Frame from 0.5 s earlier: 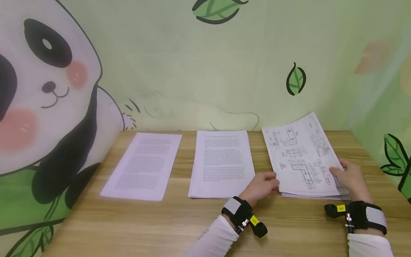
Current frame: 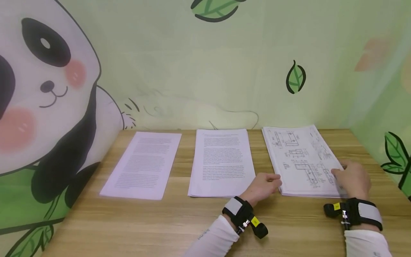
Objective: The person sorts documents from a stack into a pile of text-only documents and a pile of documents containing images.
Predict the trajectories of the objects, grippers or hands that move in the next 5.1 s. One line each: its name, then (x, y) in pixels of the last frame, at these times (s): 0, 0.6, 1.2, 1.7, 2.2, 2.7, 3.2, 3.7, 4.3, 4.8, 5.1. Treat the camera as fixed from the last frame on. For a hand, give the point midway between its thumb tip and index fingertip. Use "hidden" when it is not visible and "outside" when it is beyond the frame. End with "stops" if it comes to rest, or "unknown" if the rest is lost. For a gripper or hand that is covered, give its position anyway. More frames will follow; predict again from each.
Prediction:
text-only sheet: (144, 163) (144, 163) (144, 163) (144, 163) (144, 163) (144, 163) (152, 162) (152, 163) (154, 153) (171, 142) (193, 135)
left hand: (273, 175) (254, 155) (199, 139) (161, 142) (138, 152) (130, 161) (131, 161) (131, 161) (138, 154) (153, 147) (173, 143)
right hand: (323, 163) (304, 148) (261, 139) (224, 142) (195, 152) (176, 163) (166, 168) (175, 164) (178, 162) (190, 153) (213, 145)

